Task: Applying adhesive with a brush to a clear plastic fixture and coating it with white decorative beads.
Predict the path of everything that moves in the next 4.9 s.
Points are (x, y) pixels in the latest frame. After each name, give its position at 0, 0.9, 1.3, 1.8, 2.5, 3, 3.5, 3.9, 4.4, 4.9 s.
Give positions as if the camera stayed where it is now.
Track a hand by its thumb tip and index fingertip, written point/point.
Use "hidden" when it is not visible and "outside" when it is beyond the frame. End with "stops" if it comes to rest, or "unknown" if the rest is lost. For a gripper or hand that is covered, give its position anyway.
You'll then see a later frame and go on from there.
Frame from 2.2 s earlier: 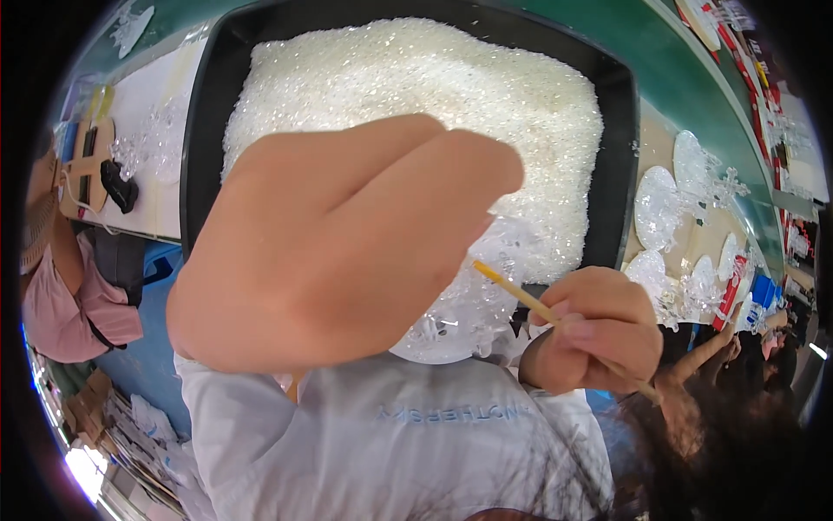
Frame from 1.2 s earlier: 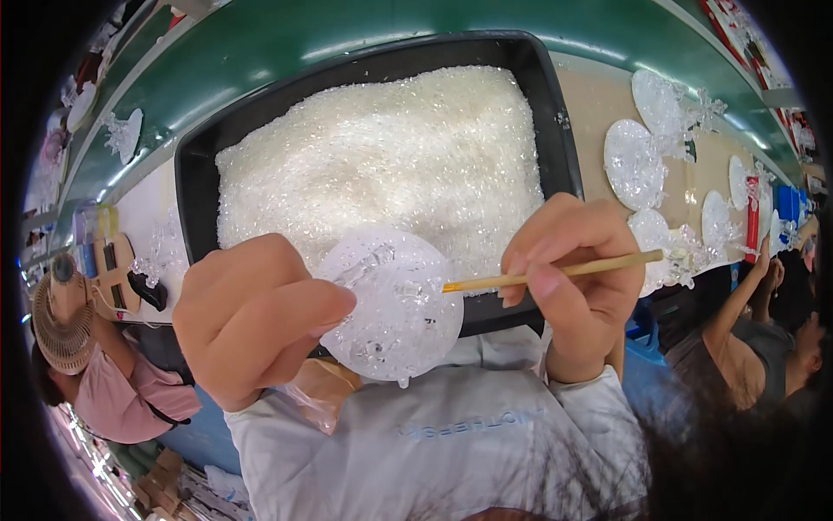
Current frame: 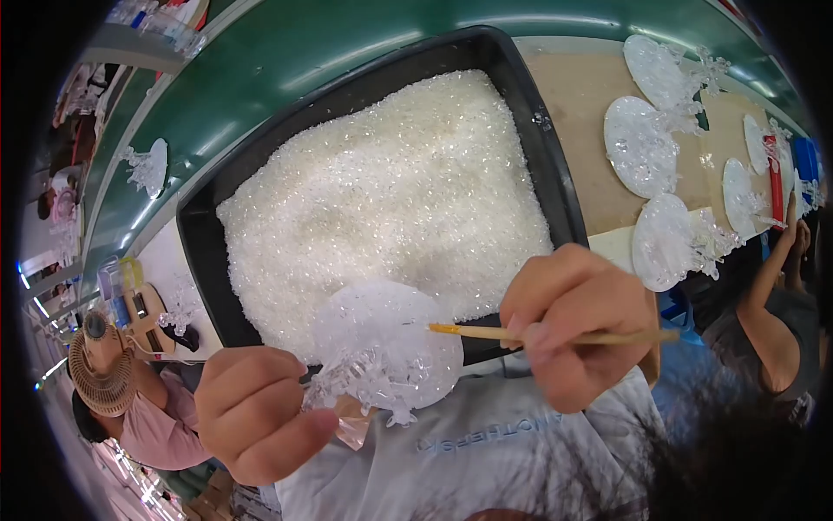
thin wooden brush with gold ferrule: (544, 335) (520, 353) (511, 355) (496, 359) (492, 362) (492, 346) (579, 290) (567, 368) (494, 381) (481, 382)
clear plastic ornament with round base: (384, 352) (389, 365) (385, 361) (382, 365) (378, 373) (393, 366) (387, 359) (360, 340) (339, 349) (336, 343)
left hand: (314, 414)/(305, 365) (232, 388)/(217, 402) (199, 386)/(205, 418) (204, 415)/(240, 414) (299, 477)/(279, 402) (263, 502)/(247, 470) (333, 326)/(326, 290) (286, 336)/(284, 321) (284, 345)/(287, 328) (286, 359)/(292, 350)
right hand: (527, 344)/(533, 333) (492, 366)/(503, 364) (481, 375)/(483, 365) (476, 381)/(473, 369) (472, 394)/(472, 363) (479, 360)/(489, 346) (624, 318)/(651, 280) (577, 390)/(599, 364) (476, 374)/(470, 384) (471, 373)/(459, 389)

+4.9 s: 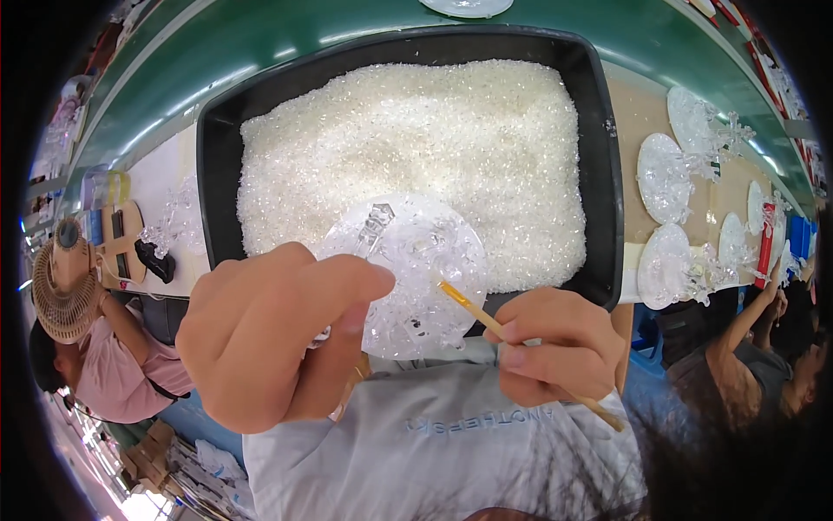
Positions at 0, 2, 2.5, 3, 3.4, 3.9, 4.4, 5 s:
thin wooden brush with gold ferrule: (523, 348) (540, 357) (546, 351) (586, 343) (584, 338) (592, 311) (593, 275) (649, 273)
clear plastic ornament with round base: (406, 274) (405, 274) (418, 271) (411, 277) (410, 276) (411, 277) (418, 284) (428, 295)
left hand: (328, 287)/(352, 272) (334, 318)/(362, 306) (356, 324)/(379, 307) (355, 335)/(370, 296) (337, 333)/(364, 302) (372, 359)/(377, 318) (377, 366)/(367, 353) (343, 344)/(373, 360)
right hand: (505, 341)/(511, 349) (514, 377)/(535, 367) (519, 349)/(520, 357) (571, 346)/(580, 349) (566, 335)/(572, 339) (574, 322)/(590, 322) (591, 276)/(624, 232) (664, 276)/(689, 237)

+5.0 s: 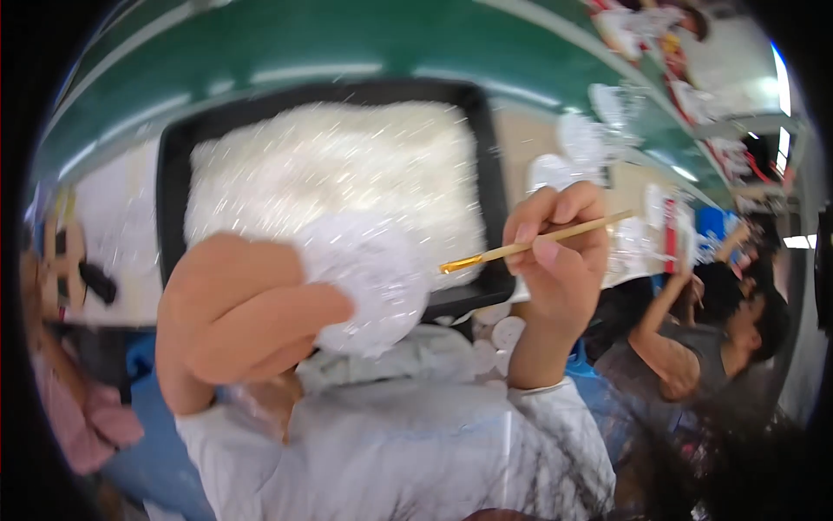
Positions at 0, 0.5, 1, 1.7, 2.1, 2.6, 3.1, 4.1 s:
thin wooden brush with gold ferrule: (534, 242) (657, 142) (605, 134) (253, 180) (292, 214) (342, 256) (388, 291) (375, 284)
clear plastic ornament with round base: (364, 280) (399, 26) (430, 22) stops
clear plastic ornament with round base: (612, 107) (624, 117) (637, 117) (262, 230) (290, 227) (287, 235) (285, 235) (297, 246)
left hand: (306, 306)/(335, 304) outside (311, 41)/outside (220, 200)/(217, 162) (274, 198)/(244, 202) (266, 206)/(262, 182) (225, 238)/(251, 216) (286, 290)/(256, 281)
right hand: (545, 241)/(562, 213) (664, 102)/(655, 101) (657, 98)/(657, 94) (275, 185)/(275, 173) (408, 164)/(413, 161) (391, 262)/(384, 252) (380, 296)/(379, 291) (363, 285)/(361, 286)

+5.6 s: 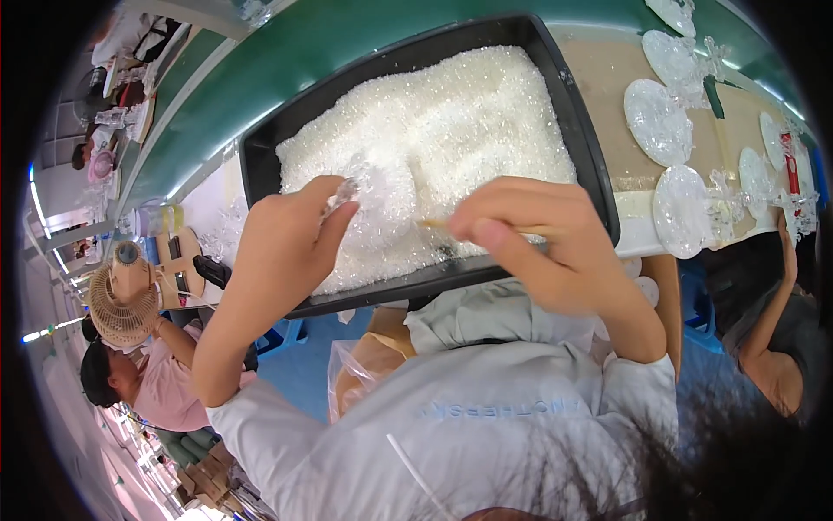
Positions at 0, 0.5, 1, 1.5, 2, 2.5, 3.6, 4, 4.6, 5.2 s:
thin wooden brush with gold ferrule: (501, 228) (488, 93) hidden hidden hidden hidden hidden (519, 173) (623, 161) (590, 173)
clear plastic ornament with round base: (371, 202) (370, 162) (365, 142) (349, 146) (346, 156) (330, 166) (342, 167) (390, 123) (382, 159) (380, 176)
left hand: (354, 211)/(340, 202) (321, 216)/(317, 190) (335, 225)/(328, 200) (322, 227)/(307, 206) (286, 214)/(289, 189) (257, 230)/(269, 202) (258, 228)/(265, 196) (293, 207)/(295, 186) (347, 122)/(338, 104) (348, 121)/(350, 110)
right hand: (487, 231)/(465, 230) (471, 107)/(437, 81) (443, 171)/(382, 125) (453, 150)/(392, 114) (456, 154)/(379, 96) (444, 126)/(342, 104) (468, 187)/(339, 150) (474, 142)/(395, 93) (707, 121)/(683, 57) (663, 153)/(635, 123)

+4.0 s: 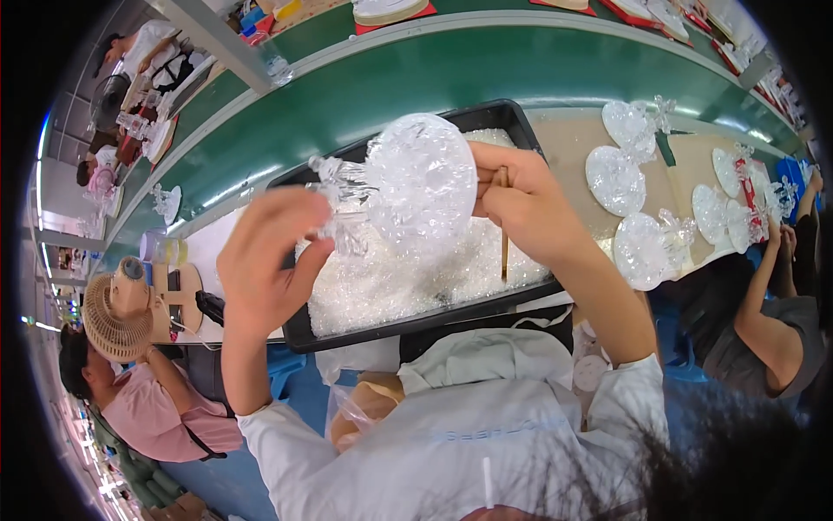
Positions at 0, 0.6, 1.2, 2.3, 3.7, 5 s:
thin wooden brush with gold ferrule: (504, 224) (580, 210) (554, 218) (516, 242) (514, 265) (517, 257)
clear plastic ornament with round base: (414, 185) (411, 209) (407, 222) (395, 196) (394, 212) (403, 233)
left hand: (328, 244)/(341, 222) (385, 180)/(384, 165) (383, 180)/(387, 172) (392, 243)/(351, 228) (402, 310)/(355, 287) (372, 360)/(353, 315)
right hand: (472, 203)/(417, 164) (642, 167)/(621, 123) (602, 194)/(583, 179) (511, 252)/(511, 244) (502, 277)/(505, 263) (497, 279)/(513, 254)

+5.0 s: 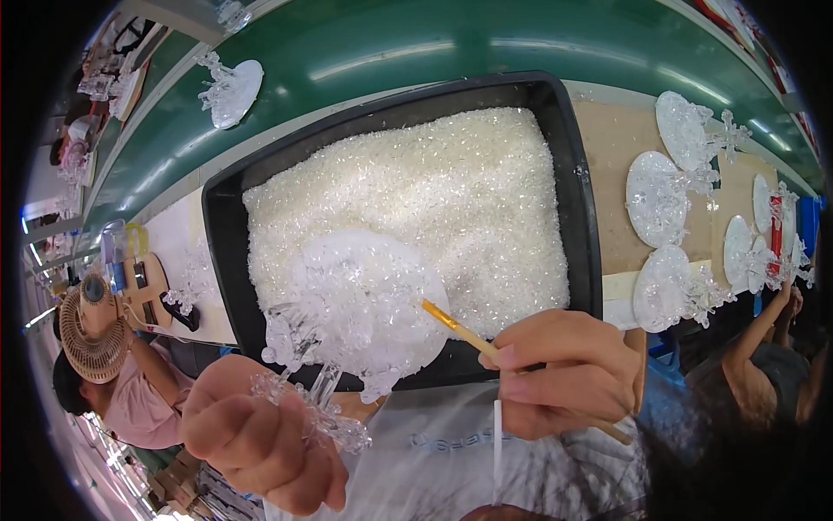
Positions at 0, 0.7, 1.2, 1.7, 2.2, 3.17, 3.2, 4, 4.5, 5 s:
thin wooden brush with gold ferrule: (521, 369) (575, 333) (555, 348) (558, 353) (525, 345) outside outside (482, 178) (354, 295) (608, 482)
clear plastic ornament with round base: (364, 307) (368, 326) (385, 338) (386, 341) (381, 348) (389, 390) (389, 394) (341, 412) (360, 408) (346, 406)
clear plastic ornament with round base: (232, 91) (232, 91) (232, 91) (232, 91) (232, 91) (437, 16) (451, 14) (460, 250) (449, 280) (422, 345)
left hand: (335, 508)/(307, 447) (367, 498)/(336, 457) (375, 490)/(347, 465) (380, 468)/(345, 448) (375, 478)/(360, 459) (384, 426)/(338, 432) (396, 429)/(344, 431) (337, 491)/(277, 427) (286, 410)/(235, 378) (307, 360)/(291, 318)
right hand: (489, 380)/(516, 382) (563, 370)/(585, 358) (543, 350)/(549, 358) (547, 363)/(557, 356) (515, 354)/(497, 358) outside outside (472, 196)/(460, 150) (352, 358)/(326, 322) (715, 520)/(717, 491)

